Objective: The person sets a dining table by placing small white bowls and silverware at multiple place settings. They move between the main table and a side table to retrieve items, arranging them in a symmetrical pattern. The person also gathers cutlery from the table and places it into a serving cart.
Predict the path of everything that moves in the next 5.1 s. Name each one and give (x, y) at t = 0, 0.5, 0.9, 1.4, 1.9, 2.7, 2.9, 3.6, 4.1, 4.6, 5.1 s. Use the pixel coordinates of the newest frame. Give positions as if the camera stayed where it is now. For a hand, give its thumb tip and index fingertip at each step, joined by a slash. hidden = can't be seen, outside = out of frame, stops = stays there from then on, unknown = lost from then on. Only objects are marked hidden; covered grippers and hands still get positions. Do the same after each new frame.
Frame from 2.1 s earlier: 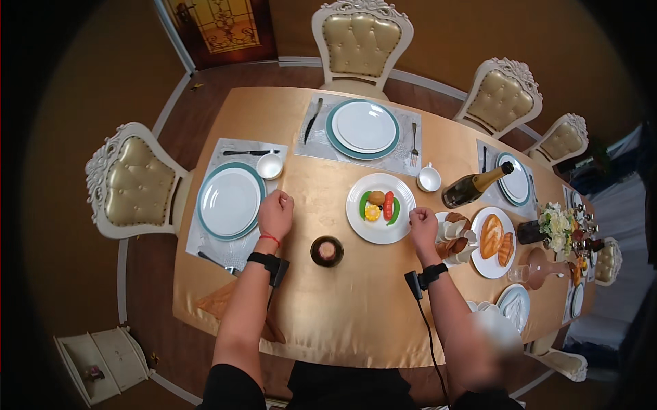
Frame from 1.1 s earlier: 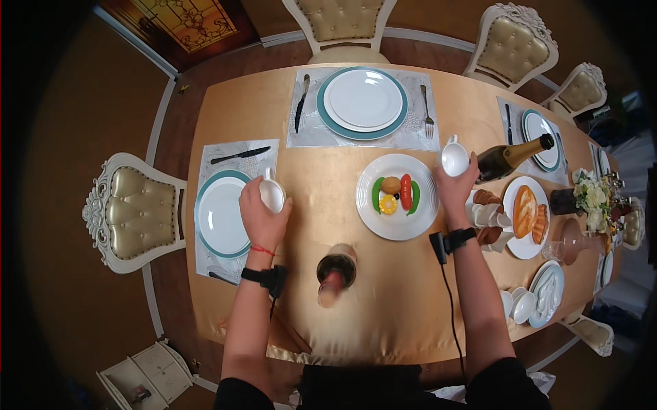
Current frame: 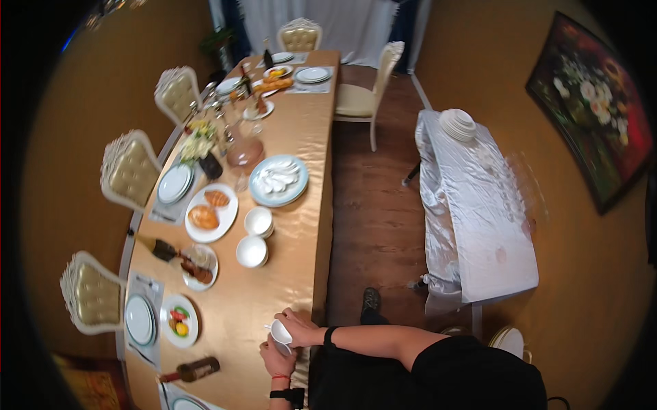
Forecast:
white cup: (281, 347) (382, 231) (434, 205) (458, 178) (471, 180) (485, 172) (490, 175) (486, 161) hidden hidden hidden
white cup: (280, 331) (392, 226) (442, 219) (466, 205) (470, 196) (484, 192) (487, 191) (489, 170) hidden hidden hidden
left hand: (296, 349)/(271, 333) (382, 249)/(378, 223) (424, 215)/(435, 202) (452, 182)/(460, 184) (460, 184)/(462, 188) (472, 178)/(485, 180) (479, 178)/(492, 182) (472, 168)/(474, 166) (417, 108)/(410, 115) (333, 100)/(332, 110) (304, 101)/(308, 109)
right hand: (290, 341)/(278, 317) (386, 239)/(398, 217) (432, 224)/(450, 215) (460, 211)/(475, 202) (468, 207)/(473, 192) (479, 200)/(489, 192) (483, 198)/(492, 191) (479, 175)/(482, 175) (430, 129)/(434, 129) (361, 101)/(368, 100) (327, 95)/(331, 94)

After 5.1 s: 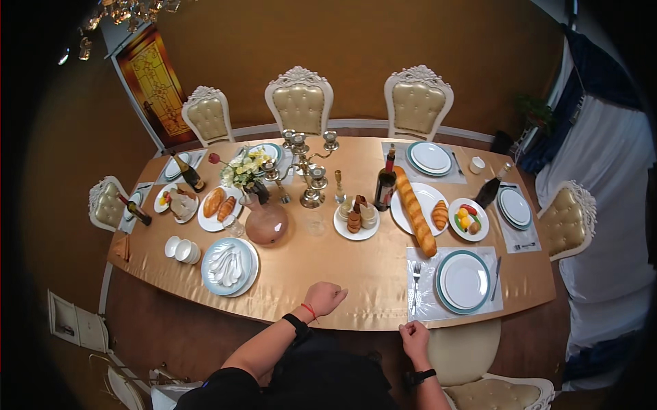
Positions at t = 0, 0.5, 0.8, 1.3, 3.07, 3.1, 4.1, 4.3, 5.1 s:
left hand: (346, 292)/(335, 300) (340, 270)/(332, 279) (322, 258)/(319, 267) (306, 203)/(303, 195) (454, 358)/(453, 355) (461, 360)/(461, 358) (563, 370)/(560, 364) (575, 366)/(572, 358) (594, 307)/(588, 305)
right hand: (402, 326)/(405, 331) (396, 261)/(397, 262) (372, 232)/(373, 232) (363, 245)/(364, 245) outside outside outside (553, 405)/(552, 405) (600, 317)/(598, 321)

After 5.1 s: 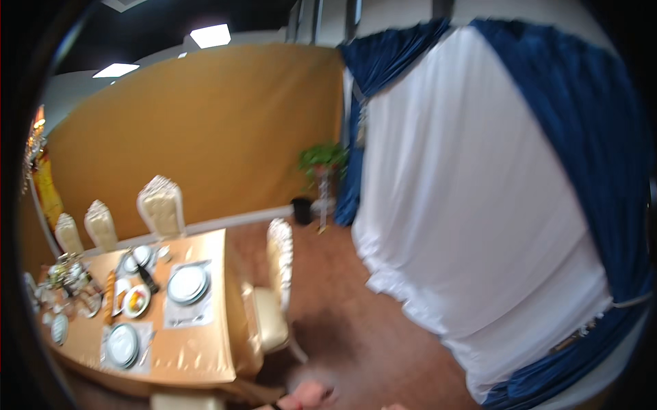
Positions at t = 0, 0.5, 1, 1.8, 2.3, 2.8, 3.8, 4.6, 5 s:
white cup: (164, 253) (164, 253) (164, 253) (164, 253) (164, 253) (164, 253) (154, 199) (142, 178) (124, 184)
left hand: (343, 397)/(327, 394) (347, 298)/(337, 306) (351, 224)/(346, 230) (267, 188)/(266, 194) (225, 202)/(226, 207) (180, 250)/(183, 255) (157, 200)/(163, 204) (143, 175)/(144, 180) (125, 184)/(127, 189)
right hand: (384, 408)/outside (396, 282)/(405, 287) (389, 234)/(395, 236) (295, 184)/(300, 183) (238, 185)/(242, 182) (190, 189)/(193, 186) (161, 195)/(151, 194) (146, 180)/(140, 178) (129, 187)/(123, 185)

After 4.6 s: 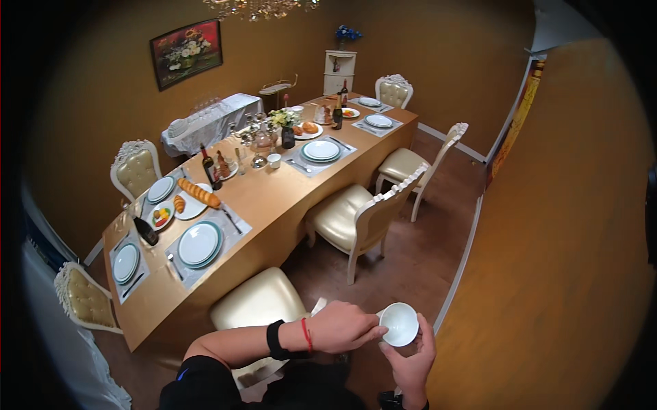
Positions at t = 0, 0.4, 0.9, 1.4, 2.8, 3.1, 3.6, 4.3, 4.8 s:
white cup: (397, 324) (417, 241) (294, 222) (271, 221) (245, 208) (281, 280) (428, 385) outside outside
white cup: (274, 161) (274, 161) (274, 161) (274, 161) (252, 190) (267, 239) (398, 381) outside outside
left hand: (381, 331)/(367, 330) (405, 247)/(397, 257) (291, 225)/(297, 240) (270, 225)/(279, 236) (249, 214)/(264, 220) (300, 275)/(314, 280) (440, 378)/(439, 358) outside outside
right hand: (384, 342)/(416, 315) (409, 265)/(431, 239) (304, 223)/(296, 204) (277, 183)/(278, 185) (258, 194)/(261, 191) (270, 238)/(252, 253) (385, 377)/(381, 394) outside outside

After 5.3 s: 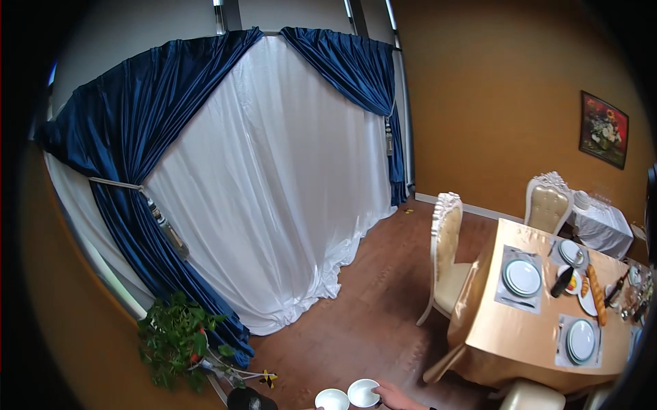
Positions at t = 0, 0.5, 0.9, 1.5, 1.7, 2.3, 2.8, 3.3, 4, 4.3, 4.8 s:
white cup: (332, 401) (314, 264) (337, 198) (375, 157) (400, 150) (453, 142) (498, 145) (534, 151) (567, 159) (580, 169) (595, 175)
white cup: (363, 394) (348, 288) (367, 235) (392, 184) (413, 175) (458, 160) (501, 158) (535, 157) (568, 171) (584, 181) (597, 189)
left hand: outside (319, 300)/(318, 312) (341, 232)/(337, 242) (376, 185)/(371, 190) (401, 175)/(395, 179) (446, 160)/(442, 163) (494, 163)/(490, 165) (530, 167)/(525, 170) (563, 174)/(559, 176) (575, 181)/(571, 184) (588, 189)/(584, 192)
right hand: (371, 389)/(364, 386) (361, 294)/(358, 293) (375, 244)/(371, 245) (398, 193)/(396, 194) (419, 184)/(418, 186) (461, 171)/(461, 173) (502, 170)/(504, 171) (534, 168)/(537, 172) (566, 182)/(570, 186) (582, 190)/(585, 194) (595, 199)/(595, 202)

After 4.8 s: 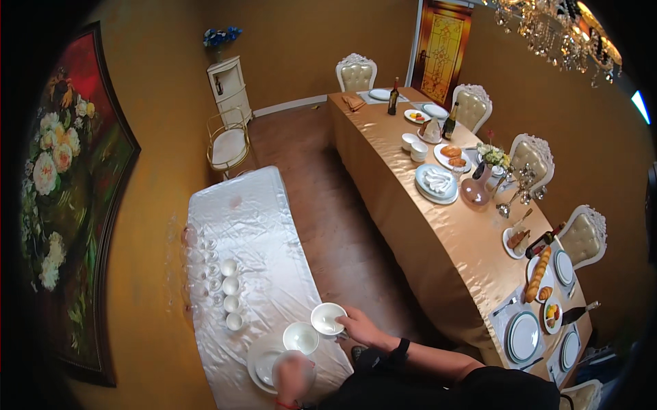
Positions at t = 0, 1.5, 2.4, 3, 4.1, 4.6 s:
white cup: (301, 338) (236, 232) (218, 222) (218, 222) hidden hidden
white cup: (328, 319) (283, 208) (239, 252) hidden hidden hidden
left hand: (298, 353)/(311, 364) (252, 251)/(263, 253) (254, 264)/(260, 272) (262, 255)/(264, 261) (384, 65)/(379, 68) (370, 56)/(366, 55)
right hand: (337, 319)/(328, 312) (288, 204)/(284, 207) (241, 249)/(238, 251) (263, 207)/(264, 208) (410, 139)/(411, 141) (423, 157)/(426, 158)

